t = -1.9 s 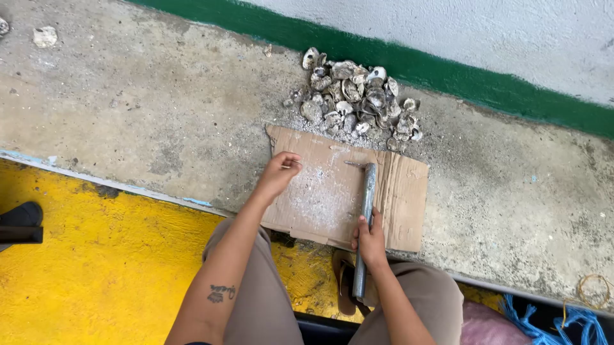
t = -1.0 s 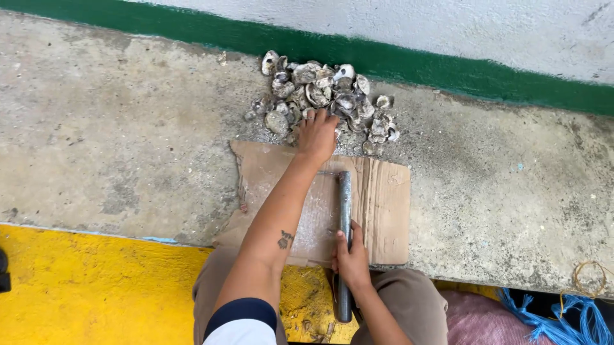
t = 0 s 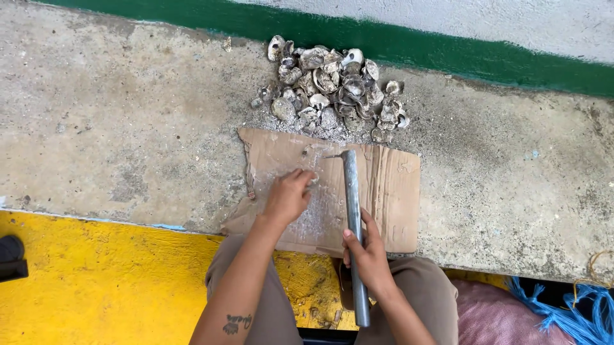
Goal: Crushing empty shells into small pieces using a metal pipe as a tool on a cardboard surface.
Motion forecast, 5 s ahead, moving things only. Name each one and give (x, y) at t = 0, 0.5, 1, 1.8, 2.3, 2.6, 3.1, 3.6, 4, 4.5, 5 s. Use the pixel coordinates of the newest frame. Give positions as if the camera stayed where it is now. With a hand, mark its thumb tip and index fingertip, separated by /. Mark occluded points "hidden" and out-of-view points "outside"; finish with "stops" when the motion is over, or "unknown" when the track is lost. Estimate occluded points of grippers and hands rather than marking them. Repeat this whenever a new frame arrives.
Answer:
right hand: (345, 232)/(358, 209) (338, 241)/(353, 213) (337, 241)/(353, 213) (339, 243)/(353, 212) (340, 242)/(352, 211) (343, 240)/(359, 211) (339, 243)/(353, 213) (341, 243)/(353, 213) (343, 242)/(355, 212) (344, 246)/(358, 217) (348, 242)/(366, 214)

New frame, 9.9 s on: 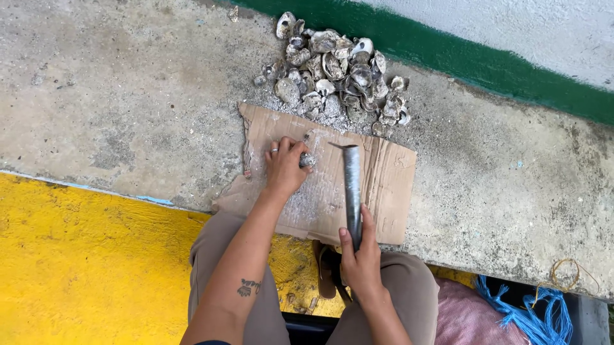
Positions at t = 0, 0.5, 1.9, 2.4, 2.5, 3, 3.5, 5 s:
metal pipe with a spike: (354, 225) (356, 224) (343, 229) (341, 232) (342, 230) (343, 227) (344, 224) (342, 233)
right hand: (345, 229)/(365, 206) (346, 228)/(368, 205) (334, 230)/(349, 205) (332, 230)/(346, 205) (334, 230)/(347, 205) (335, 228)/(350, 203) (337, 228)/(356, 202) (333, 230)/(346, 203)

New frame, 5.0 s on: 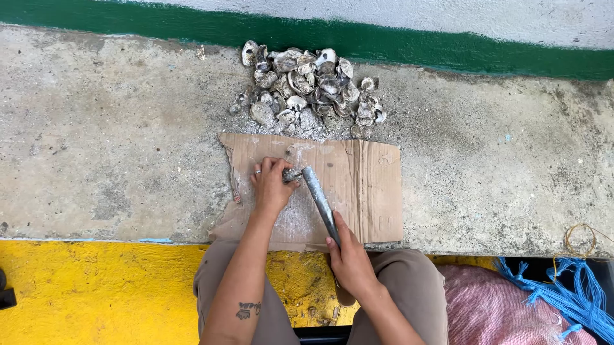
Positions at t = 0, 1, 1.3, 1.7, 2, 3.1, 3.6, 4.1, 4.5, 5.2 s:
small gray-white oyster shell: (292, 174) (291, 175) (290, 175) (295, 184) (321, 227) (292, 118) (289, 121) stops
greenish-gray oyster shell: hidden hidden hidden hidden hidden hidden hidden (290, 130) (285, 181) (288, 182)
left hand: (297, 186)/(290, 168) (297, 185)/(290, 168) (296, 187)/(289, 168) (301, 194)/(296, 177) (328, 236)/(323, 230) (299, 122)/(299, 113) (313, 119)/(316, 113) (284, 134)/(282, 134) (286, 176)/(288, 170) (284, 191)/(283, 173)
right hand: (328, 239)/(337, 210) (334, 237)/(347, 209) (327, 240)/(335, 212) (337, 231)/(351, 208) (339, 237)/(352, 212) (333, 233)/(345, 208) (333, 232)/(344, 206) (335, 236)/(345, 209) (339, 237)/(351, 211) (327, 243)/(335, 217)

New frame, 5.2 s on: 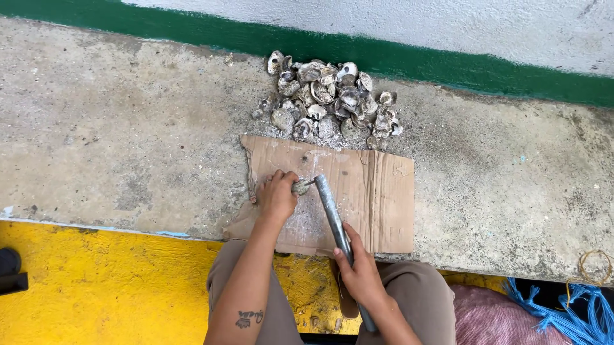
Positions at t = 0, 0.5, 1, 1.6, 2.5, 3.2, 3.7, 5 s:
metal pipe with a spike: (344, 251) (344, 250) (348, 241) (354, 239) (345, 241) (349, 239) stops
right hand: (335, 250)/(344, 225) (335, 248)/(345, 223) (342, 242)/(353, 219) (347, 243)/(362, 219) (339, 245)/(351, 217) (344, 242)/(355, 215) stops

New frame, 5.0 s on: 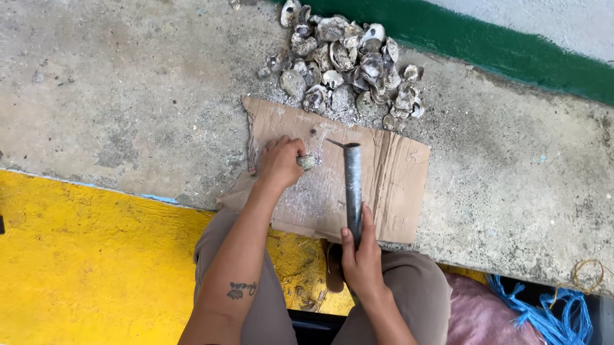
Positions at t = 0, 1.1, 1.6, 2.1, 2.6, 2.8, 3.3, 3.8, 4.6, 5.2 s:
metal pipe with a spike: (355, 225) (347, 231) (353, 229) (358, 225) (348, 231) (344, 230) (354, 220) (341, 221) (348, 210) (347, 213)
right hand: (347, 230)/(366, 205) (342, 232)/(353, 203) (346, 233)/(361, 208) (350, 229)/(371, 202) (342, 233)/(355, 211) (337, 228)/(349, 205) (346, 222)/(363, 198) (334, 219)/(349, 193) (339, 213)/(356, 188) (341, 215)/(354, 189)

